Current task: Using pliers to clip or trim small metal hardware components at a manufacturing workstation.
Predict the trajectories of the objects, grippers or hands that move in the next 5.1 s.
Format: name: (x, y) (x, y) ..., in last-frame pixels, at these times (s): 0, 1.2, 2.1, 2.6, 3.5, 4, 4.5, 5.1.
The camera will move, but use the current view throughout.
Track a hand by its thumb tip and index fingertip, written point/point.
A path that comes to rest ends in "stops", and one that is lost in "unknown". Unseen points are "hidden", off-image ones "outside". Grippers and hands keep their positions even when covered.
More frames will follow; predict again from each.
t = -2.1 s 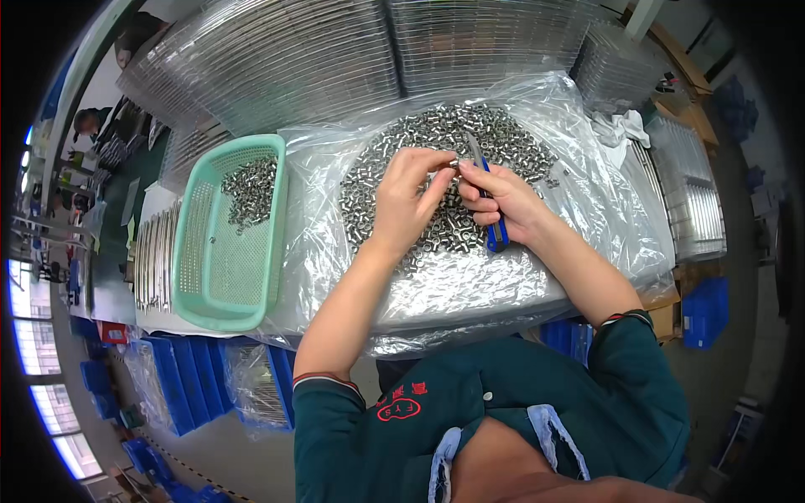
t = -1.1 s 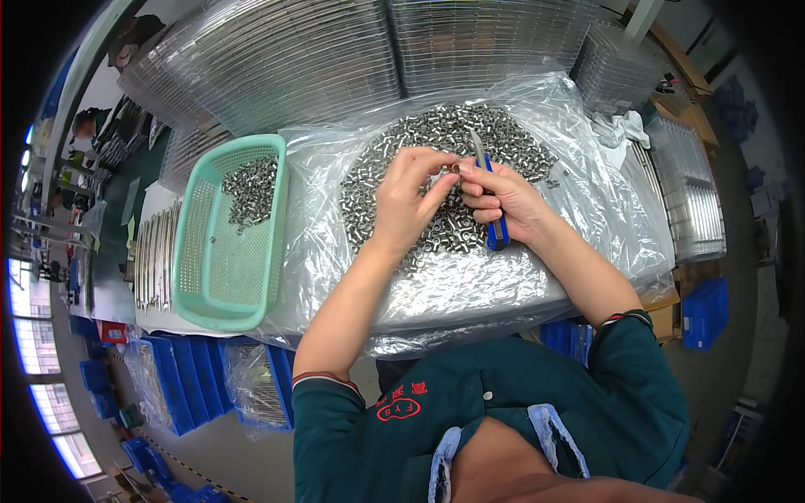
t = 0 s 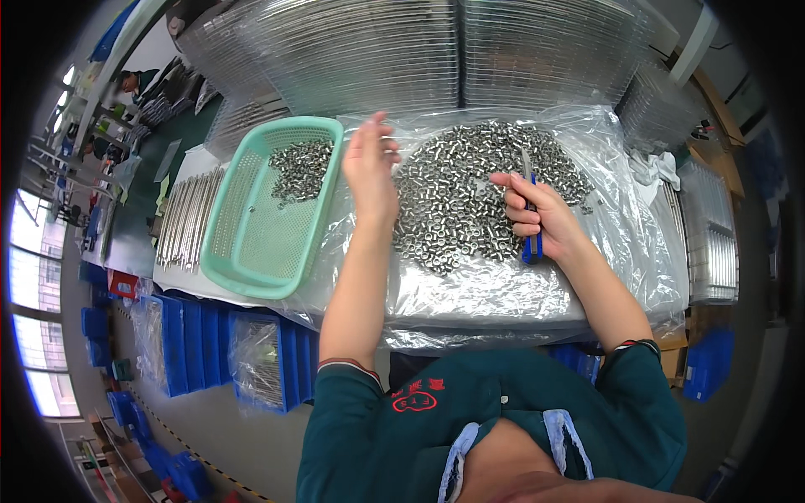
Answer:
left hand: (370, 122)/(385, 116) (497, 206)/(498, 187) (494, 185)/(499, 157) (495, 186)/(495, 171) (500, 189)/(501, 175) (496, 185)/(499, 172) (498, 186)/(500, 169) (502, 192)/(499, 175)
right hand: (515, 175)/(491, 180) (526, 167)/(503, 176) (512, 178)/(498, 185) (511, 178)/(507, 191) (514, 178)/(513, 192) (512, 180)/(508, 189) (512, 180)/(506, 181) (511, 178)/(509, 191)

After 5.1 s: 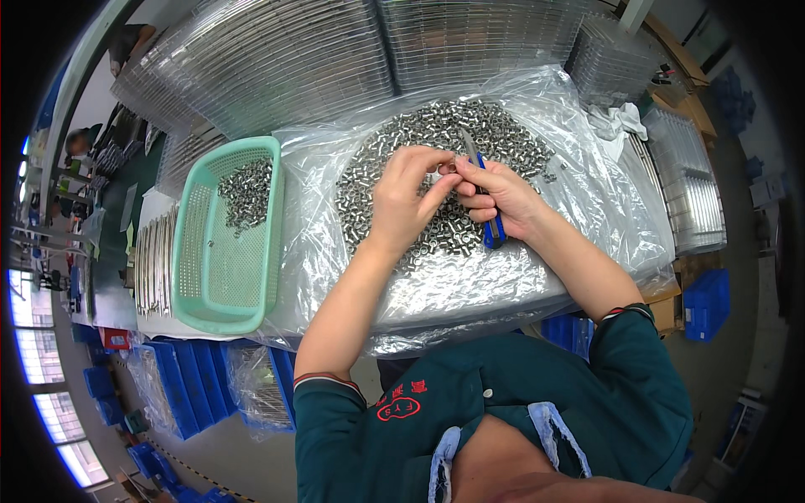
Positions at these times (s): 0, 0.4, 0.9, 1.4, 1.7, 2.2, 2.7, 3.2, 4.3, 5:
blue utility knife: (485, 191) (484, 191) (486, 188) (492, 184) (489, 185) (485, 190) (485, 189) (488, 188) (490, 159) (480, 190)
small metal fitting: hidden hidden hidden hidden hidden (450, 161) (453, 162) (451, 159) (435, 155) (446, 164)
left hand: (453, 176)/(445, 159) (450, 175)/(445, 159) (449, 170)/(443, 154) (443, 179)/(433, 160) (449, 189)/(443, 179) (449, 171)/(452, 146) (451, 174)/(455, 152) (447, 168)/(445, 155) (429, 158)/(432, 146) (442, 171)/(436, 156)
right hand: (460, 160)/(460, 174) (461, 159)/(461, 174) (462, 160)/(447, 169) (470, 151)/(447, 160) (467, 150)/(445, 159) (461, 162)/(458, 171) (461, 157)/(464, 171) (464, 157)/(465, 167) (469, 158)/(466, 144) (456, 161)/(454, 174)

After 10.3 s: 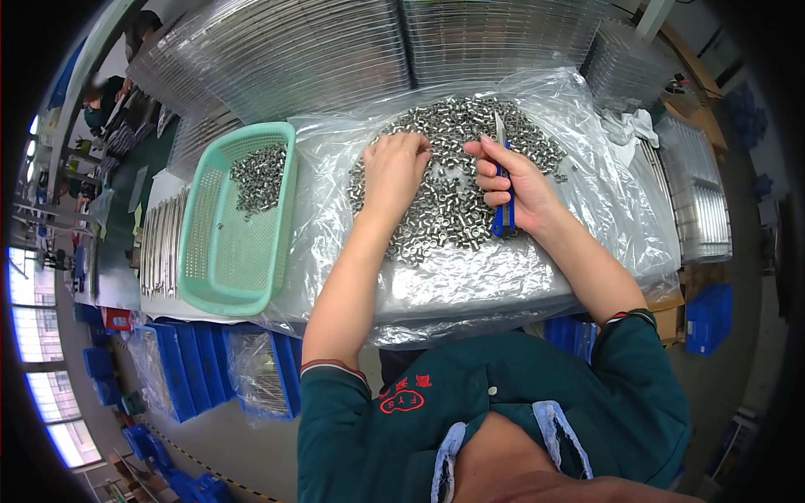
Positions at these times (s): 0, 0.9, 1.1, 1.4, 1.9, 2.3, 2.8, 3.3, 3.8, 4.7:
left hand: (427, 155)/(425, 145) (466, 171)/(460, 154) (463, 169)/(457, 154) (451, 162)/(444, 153) (464, 172)/(460, 155) (463, 168)/(460, 150) (462, 166)/(458, 146) (457, 162)/(453, 142) (412, 144)/(411, 137) (458, 166)/(457, 149)
right hand: (490, 136)/(466, 148) (475, 154)/(470, 166) (472, 157)/(467, 168) (480, 147)/(459, 164) (475, 154)/(473, 166) (475, 156)/(477, 166) (473, 157)/(464, 162) (475, 155)/(465, 163) (485, 143)/(464, 151) (470, 157)/(470, 167)

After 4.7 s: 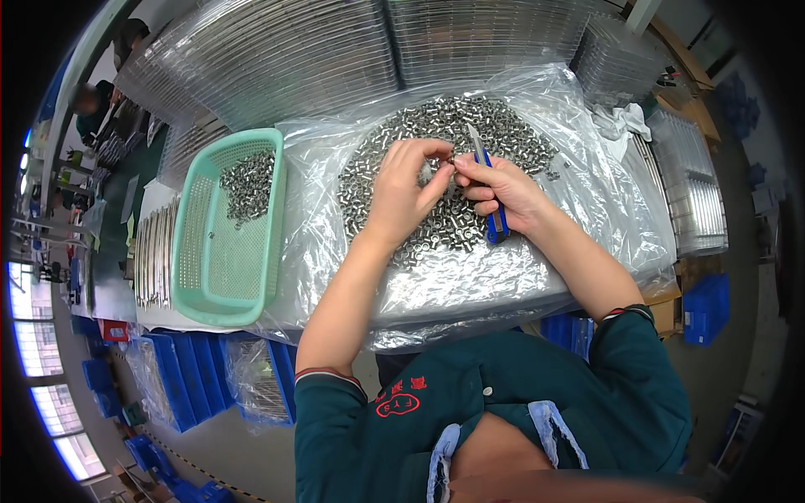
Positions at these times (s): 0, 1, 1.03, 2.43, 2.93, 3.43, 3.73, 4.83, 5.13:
left hand: (448, 167)/(446, 150) (452, 206)/(450, 208) (453, 210)/(451, 213) (409, 158)/(409, 170) (455, 171)/(450, 154) (453, 171)/(450, 151) (449, 171)/(452, 147) (447, 166)/(444, 150) (260, 151)/(269, 134)
right hand: (460, 158)/(461, 168) (471, 145)/(449, 159) (471, 145)/(450, 160) (468, 148)/(448, 166) (464, 158)/(464, 171) (463, 156)/(468, 171) (465, 155)/(469, 170) (464, 154)/(456, 167) (471, 147)/(450, 158)

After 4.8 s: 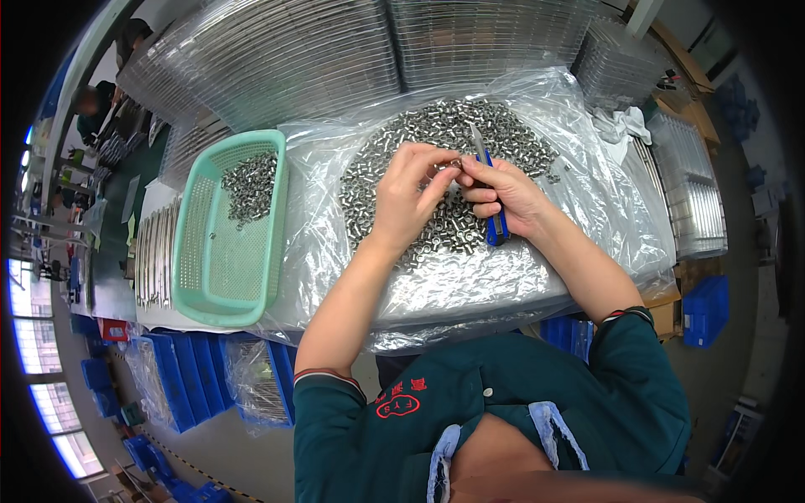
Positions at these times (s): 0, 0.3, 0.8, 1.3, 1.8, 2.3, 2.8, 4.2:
left hand: (450, 169)/(447, 152) (265, 150)/(274, 134) (436, 172)/(437, 164) (454, 168)/(454, 155) (453, 169)/(455, 154) (421, 146)/(424, 143) (451, 169)/(451, 152) (444, 162)/(442, 146)
right hand: (467, 156)/(459, 169) (474, 150)/(453, 160) (480, 143)/(457, 155) (467, 157)/(465, 165) (467, 156)/(460, 168) (471, 151)/(452, 166) (467, 157)/(467, 168) (476, 146)/(457, 155)

